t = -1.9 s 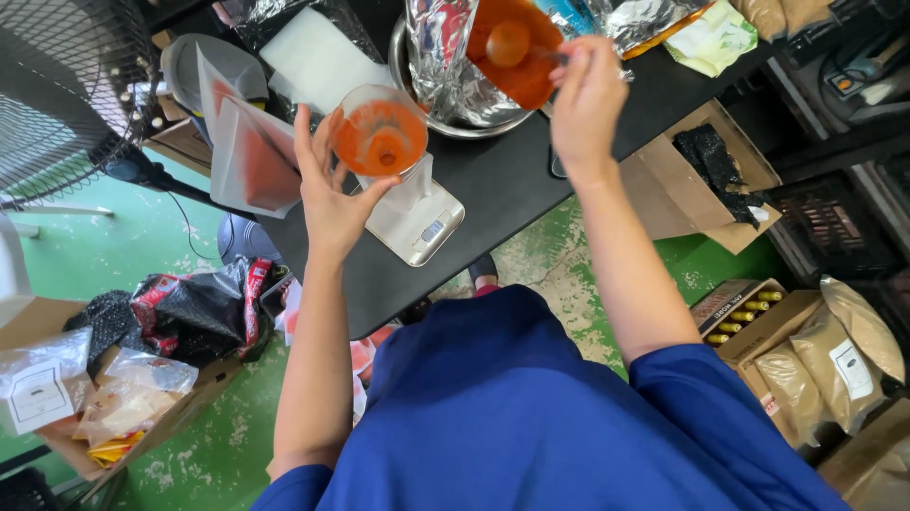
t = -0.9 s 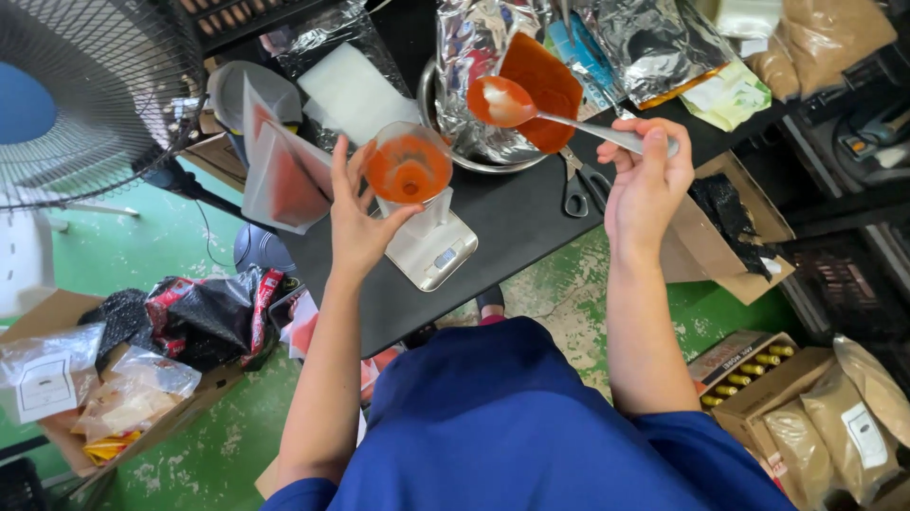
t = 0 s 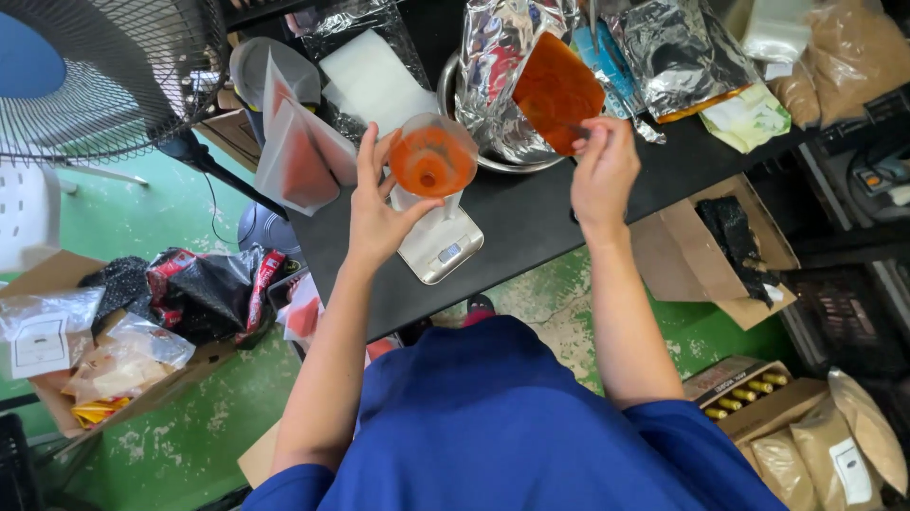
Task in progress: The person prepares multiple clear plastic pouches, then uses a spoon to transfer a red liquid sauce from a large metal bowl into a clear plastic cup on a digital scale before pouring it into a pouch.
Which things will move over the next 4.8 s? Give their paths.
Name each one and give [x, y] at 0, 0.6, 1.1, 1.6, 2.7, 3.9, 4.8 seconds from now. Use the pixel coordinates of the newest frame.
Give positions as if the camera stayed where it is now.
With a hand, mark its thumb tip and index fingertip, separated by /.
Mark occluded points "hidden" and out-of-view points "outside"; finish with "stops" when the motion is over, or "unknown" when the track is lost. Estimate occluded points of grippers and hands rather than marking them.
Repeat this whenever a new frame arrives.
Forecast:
metal spoon: [576, 128] [607, 121] [614, 131] [613, 128] [575, 105] [476, 183] [596, 111]
right hand: [607, 125]/[592, 130] [683, 128]/[664, 127] [686, 133]/[669, 132] [690, 126]/[674, 128] [624, 105]/[606, 108] [521, 220]/[506, 223] [632, 102]/[621, 113]

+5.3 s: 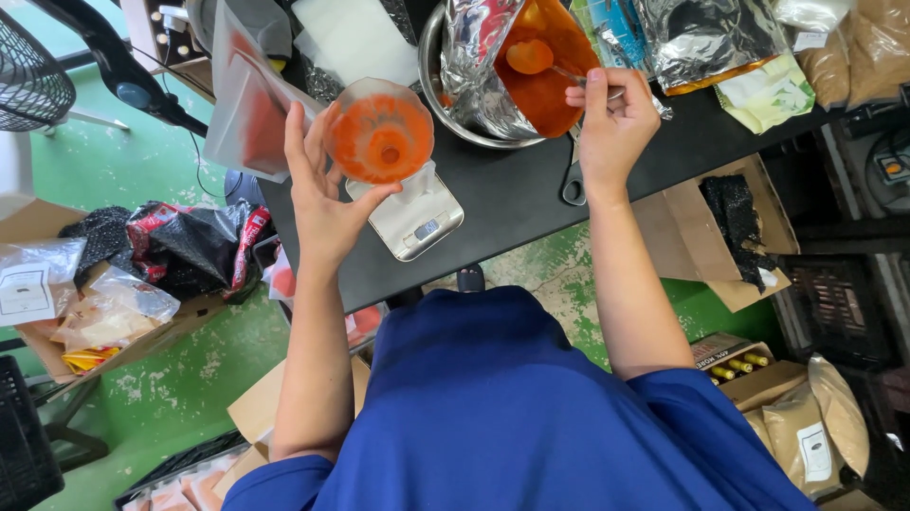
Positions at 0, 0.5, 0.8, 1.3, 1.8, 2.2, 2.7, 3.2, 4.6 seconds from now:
clear plastic funnel: [380, 133] [364, 64] [450, 35] [443, 56] stops
metal spoon: [569, 75] [584, 95] [582, 111] [567, 137] stops
clear zip pouch with red powder: [402, 194] [402, 194] [402, 194] [402, 194] [373, 197] [338, 220] [287, 226] [253, 211] [230, 373]
bunch of filled clear pouches: [252, 114] [252, 114] [252, 114] [252, 114] [252, 114] [252, 114] [252, 114] [252, 114] [205, 360]
left hand: [400, 185]/[295, 106] [386, 126]/[261, 0] [447, 77]/outside [291, 12]/outside [379, 164]/[383, 159] [344, 132]/[360, 132] [269, 136]/[288, 137] [234, 195]/[234, 188] [231, 349]/[238, 352]
right hand: [598, 70]/[589, 82] [597, 96]/[581, 89] [587, 122]/[579, 109] [420, 155]/[428, 103] [365, 157]/[383, 152] [337, 128]/[365, 134] [387, 149]/[397, 153] [314, 170]/[330, 171] [222, 330]/[206, 340]

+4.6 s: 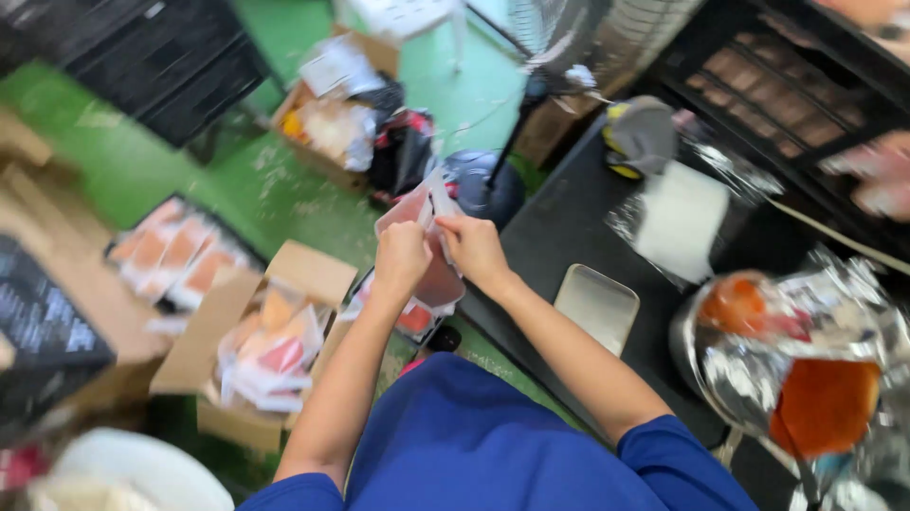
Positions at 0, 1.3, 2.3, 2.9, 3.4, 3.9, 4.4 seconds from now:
clear zip pouch with red powder: [431, 255] [269, 345] hidden hidden hidden hidden hidden
bunch of filled clear pouches: [421, 227] [257, 336] hidden hidden hidden hidden hidden
clear zip pouch: hidden hidden hidden [686, 214] [715, 270] [697, 252] [689, 285]
left hand: [422, 238]/[418, 243] [314, 314]/[315, 321] [654, 314]/[660, 312] [651, 246]/[650, 243] [676, 301]/[684, 301] [687, 271]/[693, 275] [689, 268]/[680, 268]
right hand: [444, 228]/[431, 220] [321, 325]/[299, 313] [666, 355]/[658, 350] [672, 355]/[663, 363] [700, 295]/[690, 295] [674, 274]/[666, 271] [665, 285]/[667, 289]

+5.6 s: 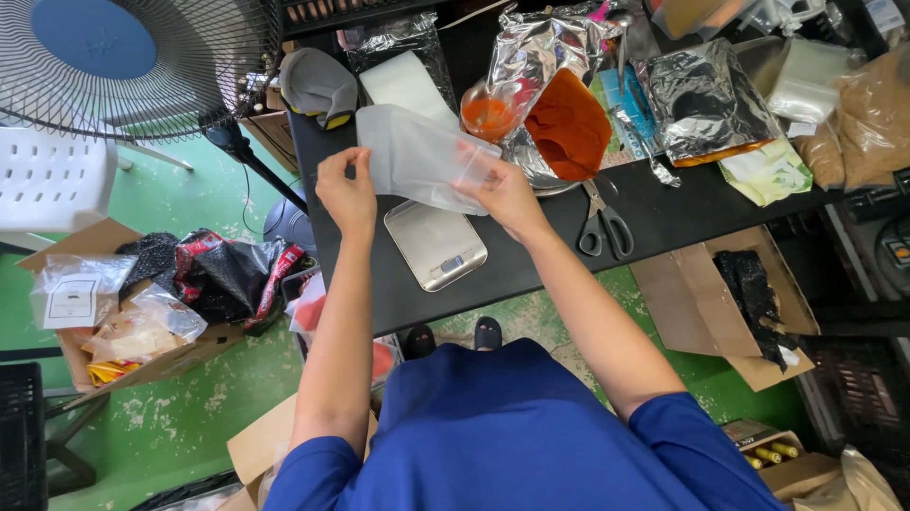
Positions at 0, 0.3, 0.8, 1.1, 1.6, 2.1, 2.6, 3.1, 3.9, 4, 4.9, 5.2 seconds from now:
clear plastic funnel: [488, 111] [488, 111] [488, 111] [488, 111] [477, 100] [470, 121] [484, 155] [484, 156] [510, 145] [517, 145] [518, 154] [520, 154]
metal spoon: [597, 175] [597, 175] [597, 175] [597, 175] [597, 175] [587, 171] [579, 168] [590, 172] [632, 145] [640, 138] [564, 181] [561, 190]
clear zip pouch: [422, 160] [441, 167] [449, 199] [424, 208] [416, 191] [453, 178] [467, 203] [464, 206] [475, 193] [481, 193] [488, 202] [489, 203]
left hand: [365, 150]/[364, 153] [370, 151]/[382, 160] [436, 210]/[407, 163] [447, 214]/[433, 170] [444, 199]/[405, 153] [490, 186]/[436, 125] [496, 212]/[449, 158] [491, 211]/[441, 160] [498, 209]/[466, 140] [500, 210]/[472, 140] [519, 204]/[471, 150] [517, 203]/[475, 151]
right hand: [447, 185]/[459, 145] [475, 194]/[485, 155] [471, 213]/[476, 186] [454, 162]/[451, 167] [479, 135]/[478, 135] [480, 160]/[482, 148] [580, 176]/[578, 170] [600, 176]/[589, 184] [690, 149]/[673, 146] [704, 138]/[687, 137] [587, 209]/[568, 202] [585, 218]/[571, 211]

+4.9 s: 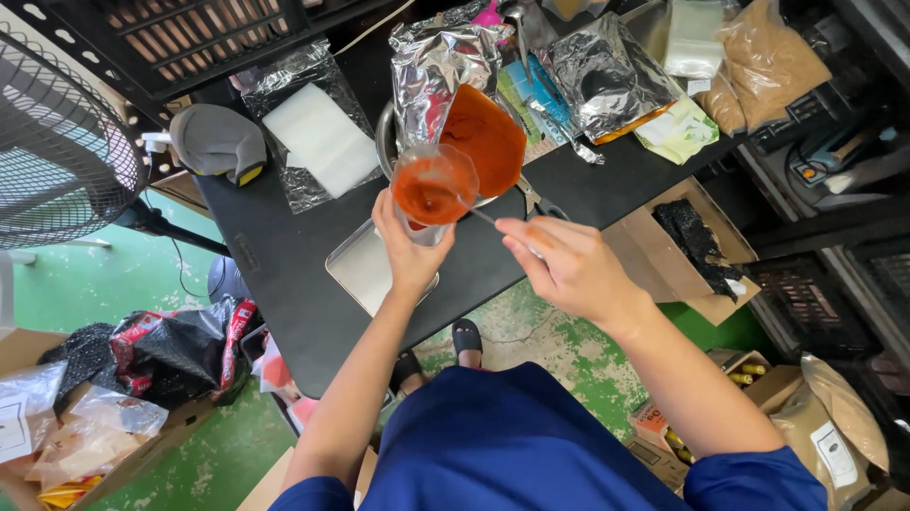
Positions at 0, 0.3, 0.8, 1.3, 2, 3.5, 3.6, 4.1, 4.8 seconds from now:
clear plastic funnel: [434, 186] [435, 186] [410, 184] [419, 185] [449, 171] [410, 188] [416, 188] [448, 179] [444, 179]
metal spoon: [479, 214] [479, 223] [503, 166] [519, 170] [504, 192] [507, 171] [521, 170] [553, 142] [507, 206]
clear zip pouch: [421, 230] [423, 231] [405, 232] [411, 231] [436, 218] [409, 234] [414, 234] [432, 223] [434, 227]
left hand: [453, 223]/[391, 183] [451, 223]/[394, 184] [433, 231]/[374, 192] [437, 234]/[380, 189] [467, 219]/[409, 174] [440, 233]/[378, 198] [443, 234]/[382, 199] [457, 230]/[409, 181] [461, 215]/[403, 183]
right hand: [511, 234]/[490, 231] [512, 242]/[497, 238] [510, 169]/[504, 174] [565, 172]/[552, 168] [541, 210]/[524, 204] [552, 167]/[539, 167] [567, 167]/[554, 165] [618, 135]/[601, 133] [540, 222]/[520, 215]

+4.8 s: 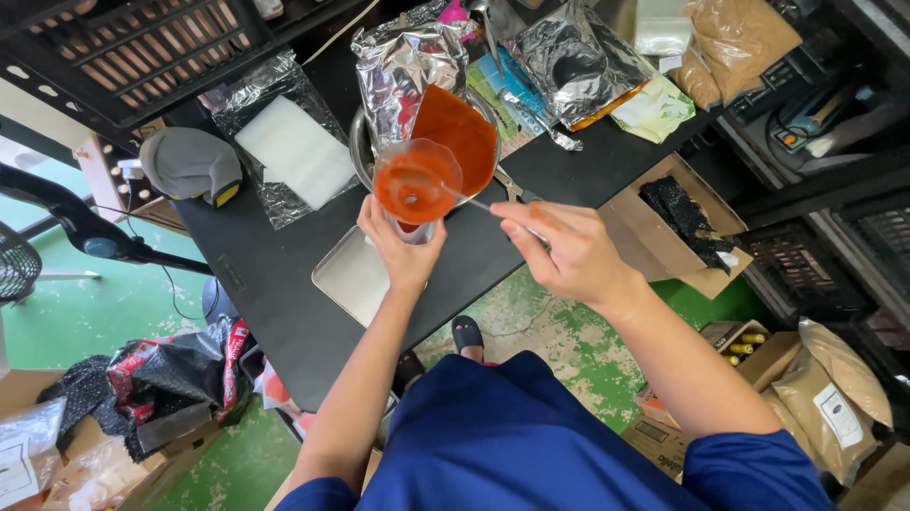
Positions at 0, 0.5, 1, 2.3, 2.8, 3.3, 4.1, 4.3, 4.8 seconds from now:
clear plastic funnel: [417, 182] [373, 177] [363, 187] [420, 179] [402, 174] [363, 185] [406, 179] [416, 169] [406, 179]
metal spoon: [476, 204] [492, 152] [487, 170] [481, 193] [488, 169] [469, 175] [512, 138] [474, 177] [460, 211]
clear zip pouch: [412, 230] [381, 225] [372, 233] [413, 229] [403, 225] [372, 233] [400, 225] [407, 219] [398, 230]
left hand: [439, 215]/[376, 189] [407, 218]/[341, 198] [398, 227]/[332, 205] [440, 218]/[378, 182] [429, 222]/[369, 188] [400, 230]/[336, 200] [423, 231]/[370, 187] [433, 220]/[376, 176] [426, 218]/[362, 186]
right hand: [508, 219]/[488, 213] [491, 153]/[490, 161] [525, 162]/[511, 163] [523, 215]/[500, 209] [543, 200]/[524, 193] [487, 168]/[478, 176] [567, 127]/[552, 128] [514, 171]/[500, 173] [487, 225]/[468, 223]

